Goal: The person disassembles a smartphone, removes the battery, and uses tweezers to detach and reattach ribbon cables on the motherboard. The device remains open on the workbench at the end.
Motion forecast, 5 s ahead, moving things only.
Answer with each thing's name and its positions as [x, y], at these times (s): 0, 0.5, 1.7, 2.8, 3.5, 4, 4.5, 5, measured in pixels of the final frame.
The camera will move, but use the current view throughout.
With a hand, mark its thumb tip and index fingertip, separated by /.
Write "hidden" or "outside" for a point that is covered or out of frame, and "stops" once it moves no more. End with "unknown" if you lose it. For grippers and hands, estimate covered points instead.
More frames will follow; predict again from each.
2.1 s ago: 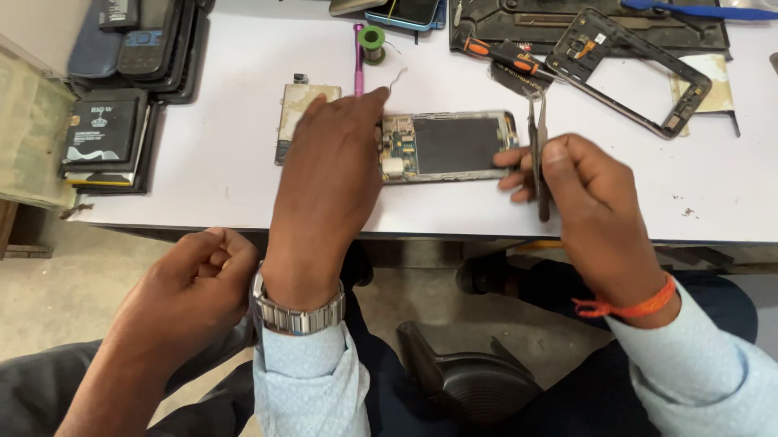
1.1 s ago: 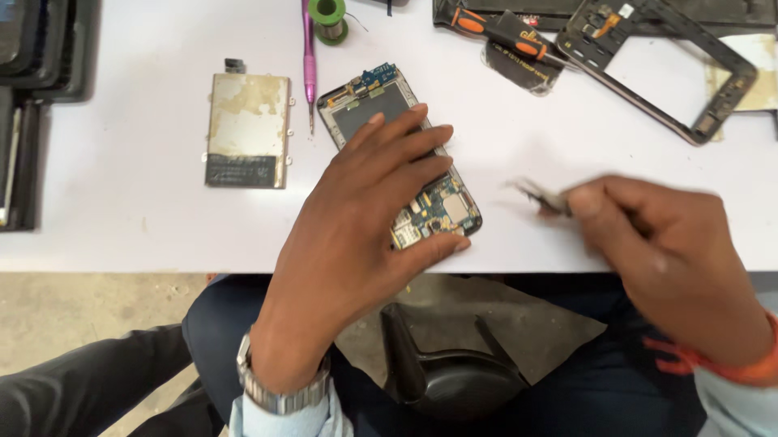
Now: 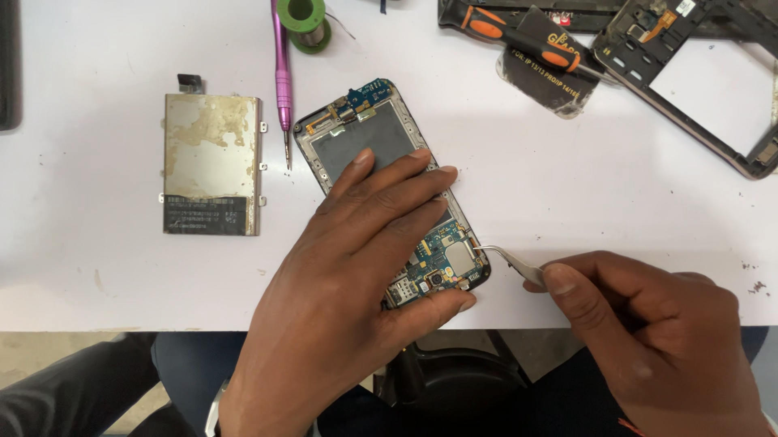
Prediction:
curved metal tweezers: [532, 273] [527, 273] [520, 273] [522, 273] [522, 275] [524, 278] [531, 271] [574, 212]
right hand: [554, 273]/[557, 284] [550, 273]/[552, 284] [544, 285]/[539, 280] [550, 282]/[542, 276] [543, 283]/[541, 281] [543, 288]/[545, 285] [556, 279]/[553, 276] [577, 232]/[599, 204]

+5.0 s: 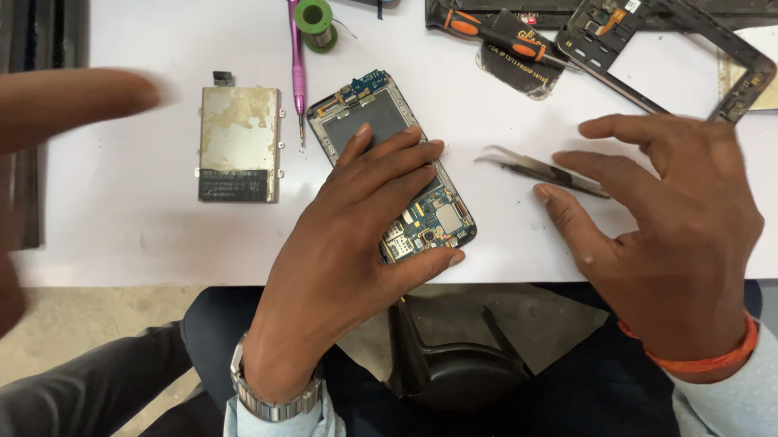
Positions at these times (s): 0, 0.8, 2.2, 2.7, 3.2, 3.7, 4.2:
right hand: [548, 191]/[563, 163] [483, 216]/[481, 195] [480, 219]/[475, 197] [482, 222]/[478, 193] [483, 220]/[477, 193] [483, 216]/[467, 192] [492, 216]/[474, 200]

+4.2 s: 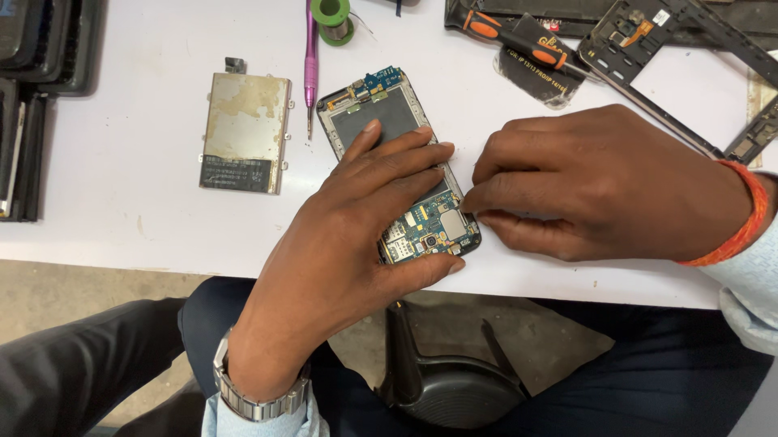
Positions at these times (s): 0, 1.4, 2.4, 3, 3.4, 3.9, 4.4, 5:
opened smartphone chassis: [397, 169] [482, 193] [478, 191] [475, 193] [460, 194] [461, 200] [475, 197] [480, 191]
curved metal tweezers: hidden [633, 61] [548, 34] [548, 34] [534, 63] [541, 73] [542, 87] [521, 80]
small blue circuit board: [383, 79] [533, 125] [552, 158] [528, 125] [497, 112] [498, 113] [482, 103] [471, 96]
left hand: [455, 266]/[446, 174] [450, 282]/[427, 145] [457, 128]/[410, 126] [424, 153]/[402, 117] [404, 159]/[383, 138] [410, 158]/[405, 111] [418, 161]/[399, 119] [408, 176]/[386, 136]
right hand: [498, 225]/[481, 207] outside/[607, 10] [560, 45]/[551, 35] [552, 44]/[544, 18] [542, 75]/[541, 61] [565, 72]/[553, 78] [567, 82]/[553, 95] [542, 80]/[528, 82]

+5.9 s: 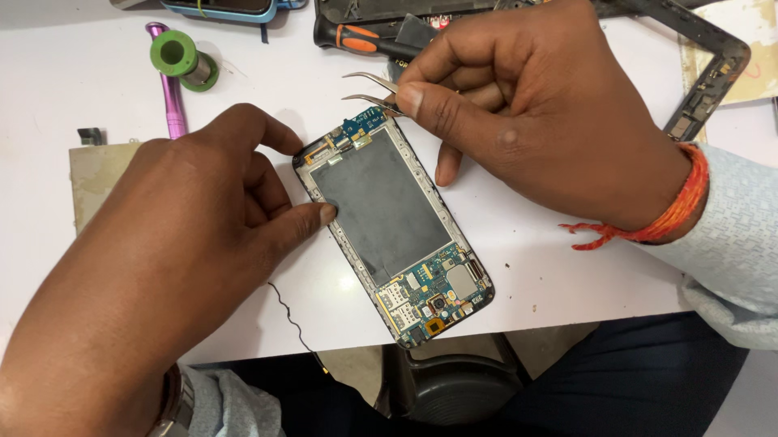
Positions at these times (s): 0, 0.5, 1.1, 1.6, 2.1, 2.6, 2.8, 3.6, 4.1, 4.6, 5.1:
curved metal tweezers: [394, 95] [397, 94] [416, 102] [420, 131] [406, 136] stops
left hand: [321, 215]/[290, 164] [323, 211]/[294, 159] [326, 210]/[295, 156] [321, 214]/[288, 164] [323, 211]/[292, 160] [325, 212]/[314, 133] [325, 212]/[324, 140] stops
right hand: [409, 102]/[407, 102] [414, 99]/[412, 103] [430, 106]/[429, 92] [437, 139]/[441, 123] [419, 150]/[421, 128] [419, 149]/[420, 125] [419, 149]/[418, 128] [417, 145]/[422, 128] [428, 151]/[429, 130] stops

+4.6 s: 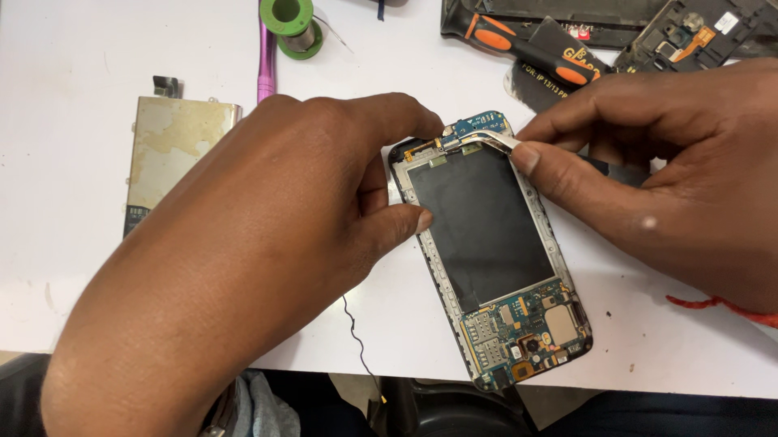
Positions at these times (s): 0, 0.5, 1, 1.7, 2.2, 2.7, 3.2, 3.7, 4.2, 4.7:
opened smartphone chassis: [491, 251] [490, 252] [490, 252] [490, 252] [491, 253] [493, 254] [495, 255] [503, 264] [516, 269] [516, 268]
curved metal tweezers: [509, 144] [510, 144] [509, 145] [510, 144] [509, 145] [510, 147] [566, 152] [541, 179] [540, 242] [533, 253]
small blue circuit board: [478, 124] [478, 124] [478, 124] [478, 124] [478, 124] [482, 129] [482, 129] [469, 149] [467, 159] [470, 159]
left hand: [416, 216]/[428, 134] [419, 216]/[430, 132] [417, 218]/[428, 135] [415, 214]/[430, 135] [421, 217]/[432, 134] [427, 219]/[438, 138] [430, 217]/[433, 134] [424, 240]/[374, 188] [421, 258]/[350, 253] [419, 258]/[357, 242]
right hand: [530, 162]/[528, 146] [535, 165]/[530, 148] [532, 164]/[525, 148] [532, 162]/[526, 149] [528, 161]/[523, 144] [530, 159]/[528, 143] [527, 162]/[529, 133] [525, 196]/[502, 157] [525, 238]/[495, 198] [533, 266]/[483, 194]

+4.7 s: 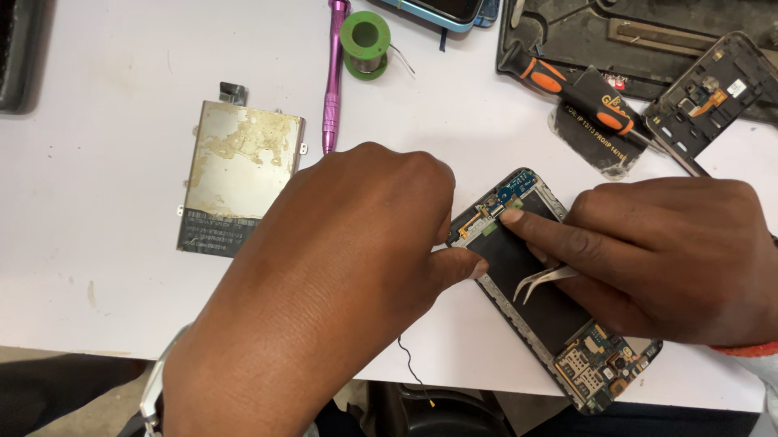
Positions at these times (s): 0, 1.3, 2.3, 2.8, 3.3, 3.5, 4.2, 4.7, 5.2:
curved metal tweezers: [559, 274] [561, 272] [559, 274] [563, 275] [565, 268] [563, 266] [563, 263] [565, 258] [657, 173]
small blue circuit board: [514, 186] [516, 185] [518, 184] [519, 184] [527, 187] [527, 185] [519, 172] [519, 176] [559, 164]
left hand: [466, 275]/[407, 257] [491, 211]/[445, 217] [481, 200]/[447, 217] [488, 195]/[470, 203] [495, 191]/[469, 205] [491, 191]/[464, 212] [487, 174]/[460, 193] [488, 175]/[460, 197] [525, 174]/[497, 179]
right hand: [555, 285]/[519, 218] [564, 273]/[524, 223] [559, 277]/[518, 215] [548, 256]/[532, 216] [543, 256]/[535, 219] [545, 260]/[532, 218] [542, 257]/[530, 217] [541, 251]/[531, 212] [589, 177]/[594, 128]

